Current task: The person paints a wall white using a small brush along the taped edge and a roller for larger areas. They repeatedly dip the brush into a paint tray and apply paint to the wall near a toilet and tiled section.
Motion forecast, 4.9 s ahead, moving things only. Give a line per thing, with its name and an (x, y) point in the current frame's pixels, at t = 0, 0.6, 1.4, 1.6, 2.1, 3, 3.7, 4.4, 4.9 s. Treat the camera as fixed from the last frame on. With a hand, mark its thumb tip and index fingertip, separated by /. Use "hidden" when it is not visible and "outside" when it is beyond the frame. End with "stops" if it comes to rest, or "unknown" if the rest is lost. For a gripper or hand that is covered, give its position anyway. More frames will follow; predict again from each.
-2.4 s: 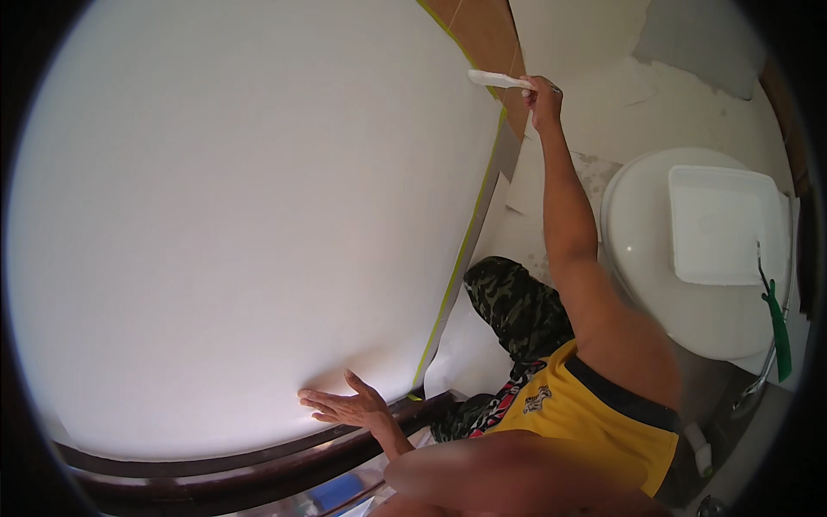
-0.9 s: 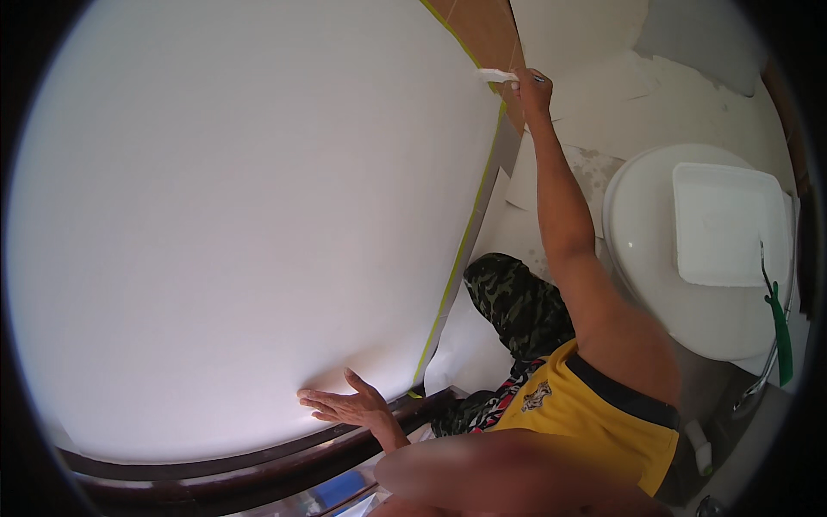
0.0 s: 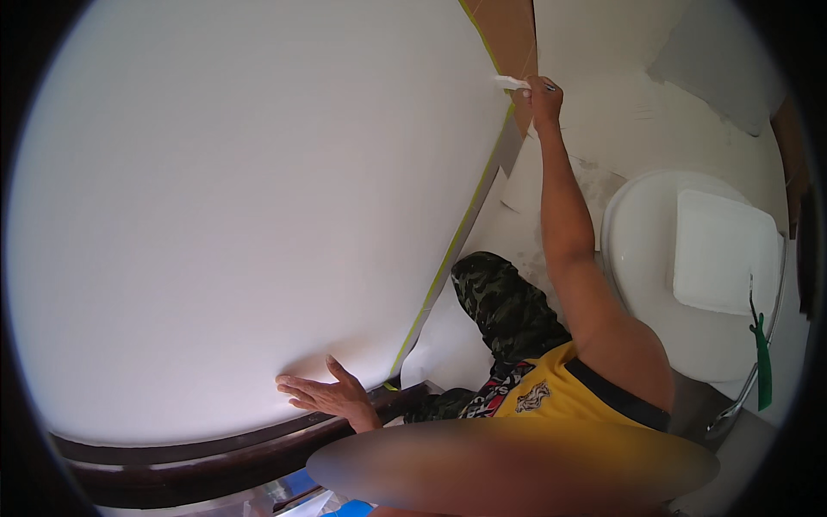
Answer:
small paint brush with yellow and black handle: (523, 85) (529, 91) (539, 108) (535, 106) (535, 106) (539, 103) (516, 53) (518, 46) (531, 102)
left hand: (328, 358)/(282, 377) (535, 355)/(531, 305) (532, 363)/(527, 327) (532, 364)/(526, 329) (528, 360)/(521, 326) (527, 357)/(520, 326) stops
right hand: (535, 80)/(529, 86) (540, 83)/(538, 88) (551, 101)/(548, 112) (549, 100)/(545, 110) (552, 99)/(547, 108) (554, 100)/(549, 108) (532, 46)/(526, 56) (541, 47)/(535, 55) (543, 88)/(540, 99)

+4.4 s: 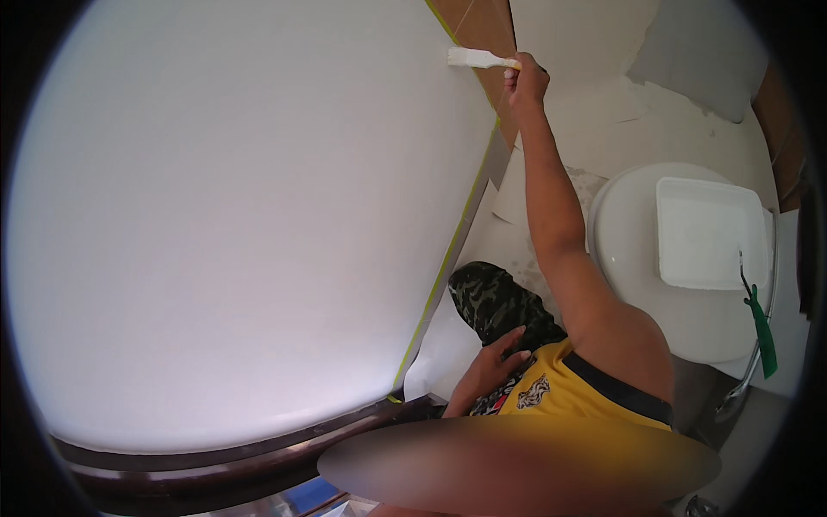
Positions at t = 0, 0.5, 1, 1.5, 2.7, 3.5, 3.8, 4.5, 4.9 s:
small paint brush with yellow and black handle: (498, 61) (514, 113) (472, 1) (466, 6) (475, 33) outside outside outside outside
right hand: (519, 59)/(514, 68) (525, 99)/(522, 110) outside/(491, 8) outside/(472, 9) (479, 17)/(476, 22) outside outside outside outside

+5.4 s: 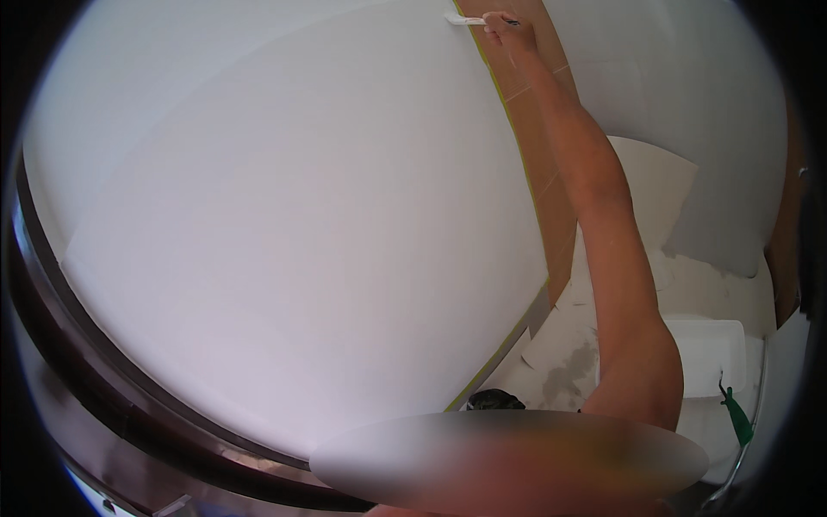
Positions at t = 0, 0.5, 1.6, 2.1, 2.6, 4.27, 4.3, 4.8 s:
small paint brush with yellow and black handle: (479, 21) (493, 40) (495, 30) (529, 181) (532, 352) (528, 400) (530, 399) (642, 377)
mini paint roller with green handle: (725, 393) (725, 393) (725, 393) (725, 393) (725, 393) (702, 388) (700, 389) (698, 398)
left hand: (526, 440)/(527, 429) (526, 437)/(527, 430) (526, 437)/(529, 438) (521, 441)/(525, 436) (507, 458)/(513, 447) (517, 427)/(524, 412) (521, 425)/(527, 409) (563, 433)/(570, 398)
right hand: (492, 16)/(490, 20) (496, 31)/(496, 36) (499, 23)/(501, 31) (576, 69)/(574, 72) (541, 351)/(540, 344) (710, 406)/(725, 378) (707, 401)/(720, 371) (619, 403)/(627, 393)

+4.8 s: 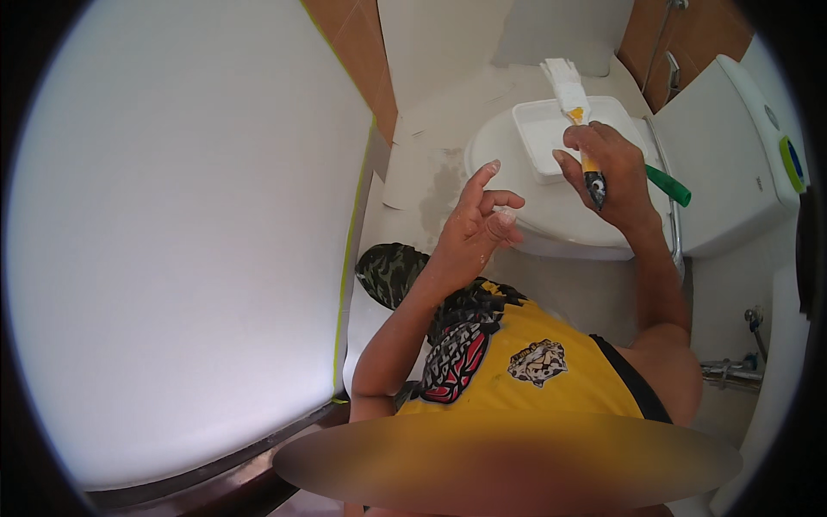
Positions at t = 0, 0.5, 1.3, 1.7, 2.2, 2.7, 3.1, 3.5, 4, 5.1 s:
small paint brush with yellow and black handle: (578, 123) (444, 128) (578, 95) (639, 102) (671, 115) (672, 103) (659, 96) (601, 94) (608, 91) (599, 77)
mini paint roller with green handle: (633, 164) (633, 164) (633, 164) (633, 164) (633, 164) (603, 101) (558, 89) (515, 85) (491, 100) (475, 102)
left hand: (506, 210)/(493, 172) (287, 209)/(289, 182) (372, 281)/(379, 264) (371, 278)/(376, 264) (495, 181)/(499, 162) (622, 150)/(618, 100) (548, 70)/(542, 67) (480, 76)/(475, 71) (440, 103)/(434, 94) (414, 100)/(414, 101)
right hand: (560, 159)/(565, 144) (427, 175)/(430, 150) (547, 129)/(559, 103) (610, 122)/(619, 98) (642, 130)/(657, 112) (640, 108)/(654, 98) (650, 88)/(644, 86) (609, 92)/(601, 93) (606, 78)/(601, 82) (595, 59)/(600, 71)

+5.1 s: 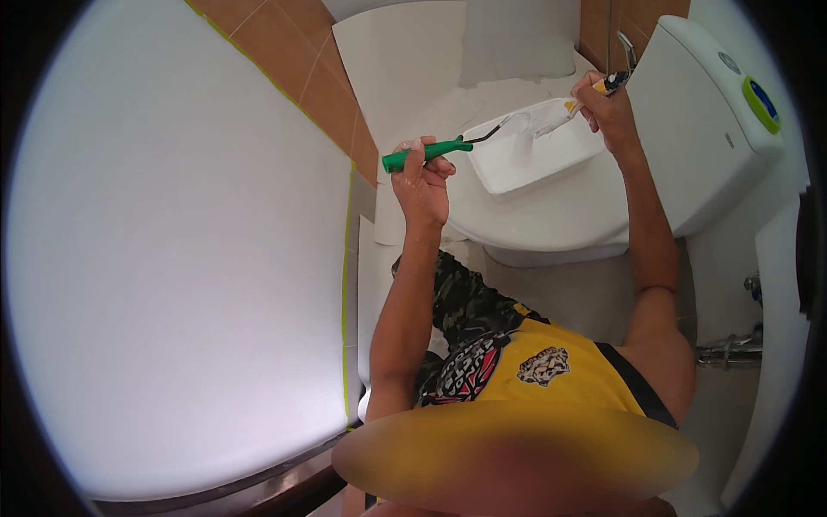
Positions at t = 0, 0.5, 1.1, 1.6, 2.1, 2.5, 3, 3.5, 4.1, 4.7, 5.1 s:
small paint brush with yellow and black handle: (575, 103) (560, 124) (590, 115) (559, 154) (571, 140) (567, 155) (554, 151) (554, 159) (573, 164) (574, 145) (591, 112)
mini paint roller with green handle: (472, 142) (488, 149) (474, 149) (462, 137) (471, 141) (467, 140) (474, 139) (475, 139) (448, 136) (456, 140) (462, 145)
left hand: (415, 144)/(415, 145) (437, 158)/(426, 153) (418, 164)/(410, 161) (401, 163)/(400, 163) (406, 163)/(406, 164) (400, 164)/(404, 163) (408, 160)/(403, 162) (405, 162)/(402, 161) (374, 165)/(387, 162) (386, 169)/(391, 166) (376, 164)/(388, 160)
right hand: (570, 88)/(576, 98) (561, 111)/(566, 126) (595, 106)/(595, 118) (565, 146)/(565, 152) (573, 140)/(573, 143) (566, 150)/(567, 156) (556, 153)/(558, 155) (555, 151)/(556, 157) (577, 156)/(577, 161) (580, 135)/(580, 140) (599, 98)/(597, 106)

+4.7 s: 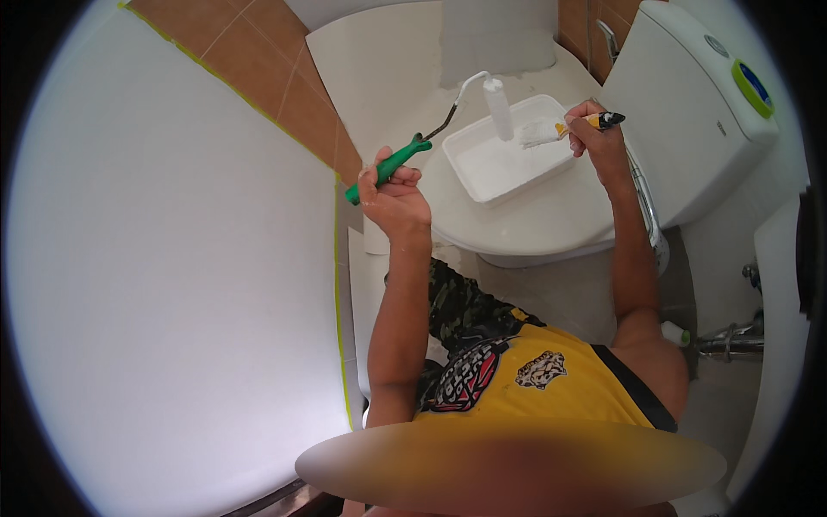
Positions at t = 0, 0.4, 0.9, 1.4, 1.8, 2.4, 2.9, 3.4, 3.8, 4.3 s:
small paint brush with yellow and black handle: (566, 129) (583, 93) (561, 107) (556, 104) (550, 89) (572, 105) (570, 122) stops
mini paint roller with green handle: (430, 136) (434, 140) (430, 159) (428, 149) (430, 149) (421, 146) (424, 144) (509, 180) (386, 181) (207, 399)
left hand: (368, 168)/(374, 165) (356, 164)/(369, 159) (346, 156)/(362, 150) (338, 129)/(353, 117) (342, 131)/(349, 112) (334, 146)/(334, 125) (330, 159)/(330, 133) (507, 245)/(493, 214) (423, 299)/(400, 303) (422, 378)/(394, 401)
right hand: (572, 118)/(572, 123) (590, 77)/(588, 86) (573, 83)/(568, 94) (562, 85)/(559, 96) (556, 66)/(559, 83) (567, 87)/(576, 100) (587, 98)/(598, 114) (514, 190)/(484, 207) (385, 219)/(370, 219) (236, 421)/(219, 397)

